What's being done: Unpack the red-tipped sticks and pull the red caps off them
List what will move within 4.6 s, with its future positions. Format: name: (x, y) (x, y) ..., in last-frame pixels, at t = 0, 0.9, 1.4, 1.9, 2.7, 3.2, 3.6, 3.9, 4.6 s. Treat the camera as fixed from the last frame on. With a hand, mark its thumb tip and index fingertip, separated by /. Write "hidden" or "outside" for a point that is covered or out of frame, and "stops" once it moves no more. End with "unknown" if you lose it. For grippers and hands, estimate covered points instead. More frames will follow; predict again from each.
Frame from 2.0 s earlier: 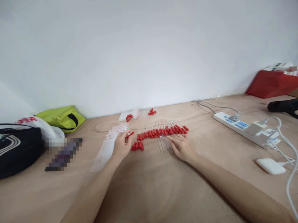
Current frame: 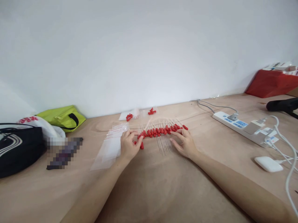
red rubber cap: (142, 134) (157, 150) (157, 152) (127, 134) hidden hidden hidden hidden hidden
clear glass tube: (148, 126) (163, 149) (163, 151) (171, 136) hidden hidden hidden hidden hidden
red rubber cap: hidden (139, 136) (139, 136) (139, 136) (139, 136) (143, 140) (147, 143) (154, 147) (155, 150)
clear glass tube: hidden hidden hidden hidden hidden hidden (158, 138) (161, 147) (161, 149)
left hand: (142, 136)/(141, 137) (158, 152)/(161, 144) (153, 150)/(156, 151) (128, 137)/(129, 132) (136, 134)/(134, 138) unknown
right hand: (172, 140)/(170, 133) (164, 149)/(162, 148) (169, 149)/(166, 150) (176, 139)/(171, 136) (169, 143)/(168, 137) (172, 138)/(170, 138) (176, 138)/(172, 131) (166, 149)/(163, 143) (165, 149)/(163, 149)

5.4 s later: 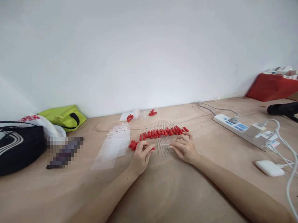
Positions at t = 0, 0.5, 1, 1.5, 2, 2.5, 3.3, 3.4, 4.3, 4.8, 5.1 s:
red rubber cap: (153, 149) (128, 138) (128, 139) (128, 140) (129, 142) (129, 143) (129, 143) (129, 143) hidden hidden hidden
clear glass tube: (166, 146) (162, 140) (157, 143) hidden hidden hidden hidden hidden hidden hidden hidden
red rubber cap: (141, 137) (141, 137) (141, 137) (141, 136) (142, 135) (155, 149) (157, 153) (157, 153) (128, 134) (127, 140) (126, 141)
clear glass tube: hidden hidden (141, 130) (141, 129) (149, 129) (162, 148) (163, 153) (163, 153) (165, 145) (163, 142) hidden
left hand: (149, 148)/(152, 145) (130, 138)/(127, 136) (131, 137)/(130, 138) (142, 134)/(139, 139) (142, 136)/(142, 137) (155, 150)/(155, 149) (155, 152)/(156, 155) (155, 152)/(156, 155) (128, 136)/(130, 134) (132, 137)/(131, 139) (149, 154)/(147, 156)
right hand: (173, 145)/(171, 145) (164, 140)/(162, 142) (151, 154)/(155, 148) (148, 161)/(153, 146) (165, 138)/(165, 133) (165, 150)/(163, 145) (167, 152)/(165, 153) (167, 153)/(165, 153) (171, 147)/(168, 146) (168, 145)/(165, 144) (158, 145)/(157, 145)

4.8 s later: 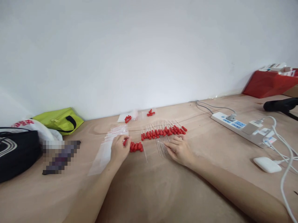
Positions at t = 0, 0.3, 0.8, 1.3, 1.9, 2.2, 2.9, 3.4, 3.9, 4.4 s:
clear glass tube: (145, 155) (146, 155) (151, 153) (154, 150) hidden hidden hidden hidden hidden hidden
red rubber cap: (142, 137) (142, 137) (142, 137) (142, 137) (144, 133) (145, 147) (152, 152) (153, 157) (141, 151) (124, 139)
clear glass tube: hidden hidden hidden hidden (147, 126) (154, 143) (158, 151) (158, 157) (167, 146) (160, 142)
left hand: (131, 139)/(130, 141) (148, 156)/(146, 158) (152, 163)/(153, 155) (152, 153)/(153, 150) (145, 133)/(144, 131) (142, 148)/(144, 146) (152, 155)/(153, 150) (152, 157)/(153, 158) (142, 151)/(144, 151) (125, 141)/(123, 139)
right hand: (167, 146)/(163, 145) (157, 146)/(156, 147) (152, 155)/(154, 148) (171, 138)/(170, 139) (171, 140)/(170, 143) (169, 144)/(167, 135) (160, 152)/(158, 151) (162, 156)/(161, 157) (169, 148)/(168, 148) (164, 143)/(161, 143)

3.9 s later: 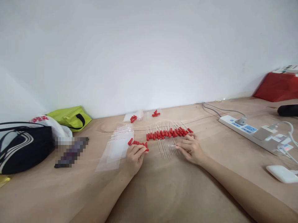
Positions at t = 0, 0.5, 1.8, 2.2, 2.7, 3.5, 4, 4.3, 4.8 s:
red rubber cap: (147, 150) (130, 137) (131, 141) (131, 141) (131, 141) (131, 141) hidden hidden hidden
clear glass tube: (173, 147) (166, 142) hidden hidden hidden hidden hidden hidden hidden
red rubber cap: hidden (150, 136) hidden (152, 134) (150, 148) (155, 160) (141, 146) (131, 138) (131, 141)
clear glass tube: hidden hidden hidden hidden (161, 147) (162, 159) (164, 148) (160, 142) hidden
left hand: (147, 150)/(149, 150) (131, 139)/(129, 137) (154, 132)/(150, 135) (152, 131)/(149, 131) (150, 149)/(150, 148) (154, 159)/(153, 161) (140, 148)/(142, 146) (134, 138)/(132, 136) (157, 161)/(158, 153)
right hand: (175, 149)/(173, 149) (170, 143)/(166, 143) (154, 163)/(153, 150) (153, 163)/(154, 147) (168, 148)/(166, 137) (168, 159)/(168, 160) (172, 149)/(170, 149) (162, 145)/(162, 148) (158, 151)/(159, 151)

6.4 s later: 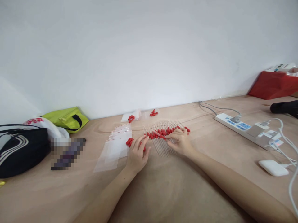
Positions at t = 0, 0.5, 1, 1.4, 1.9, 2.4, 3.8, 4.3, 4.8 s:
red rubber cap: (163, 138) (164, 150) (163, 154) (176, 137) (178, 139) stops
clear glass tube: (157, 133) (158, 151) (157, 155) (150, 148) (151, 142) (153, 147) hidden hidden hidden
red rubber cap: hidden hidden hidden hidden hidden hidden (169, 148) (165, 155) (166, 157)
clear glass tube: hidden hidden hidden hidden hidden hidden (159, 149) (160, 156) (160, 157)
left hand: (149, 147)/(150, 139) (154, 152)/(155, 152) (153, 154)/(155, 156) (144, 153)/(147, 150) (147, 150)/(152, 146) (156, 154)/(156, 148) (151, 153)/(155, 146) (158, 156)/(158, 157) (157, 156)/(158, 158)
right hand: (168, 139)/(165, 140) (164, 151)/(162, 148) (165, 154)/(165, 156) (176, 139)/(175, 141) (179, 140)/(179, 140) (178, 138)/(178, 139) (172, 148)/(169, 146) (166, 157)/(164, 153) (169, 156)/(167, 158)

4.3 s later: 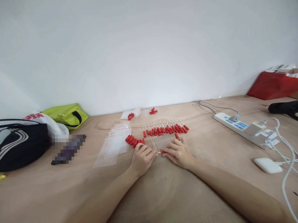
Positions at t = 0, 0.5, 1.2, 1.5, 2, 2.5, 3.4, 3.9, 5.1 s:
red rubber cap: (163, 152) (164, 153) (183, 132) (180, 135) (181, 135) (181, 135) (181, 135) (181, 135) hidden
clear glass tube: (159, 152) (158, 154) (151, 140) (150, 142) (152, 144) hidden hidden hidden hidden
red rubber cap: hidden hidden hidden hidden hidden (185, 129) (168, 143) (165, 151) (182, 133)
clear glass tube: hidden hidden hidden hidden hidden (180, 122) (158, 144) (159, 152) (151, 140)
left hand: (157, 153)/(157, 153) (155, 152)/(157, 155) (145, 148)/(152, 141) (145, 148)/(150, 143) (153, 148)/(154, 142) (149, 149)/(147, 142) (149, 146)/(150, 139) (155, 152)/(155, 152) (145, 148)/(150, 141)
right hand: (164, 154)/(162, 150) (168, 153)/(166, 155) (181, 134)/(180, 132) (179, 136)/(181, 137) (179, 134)/(181, 138) (181, 127)/(182, 127) (172, 143)/(170, 142) (166, 153)/(164, 150) (182, 136)/(178, 130)

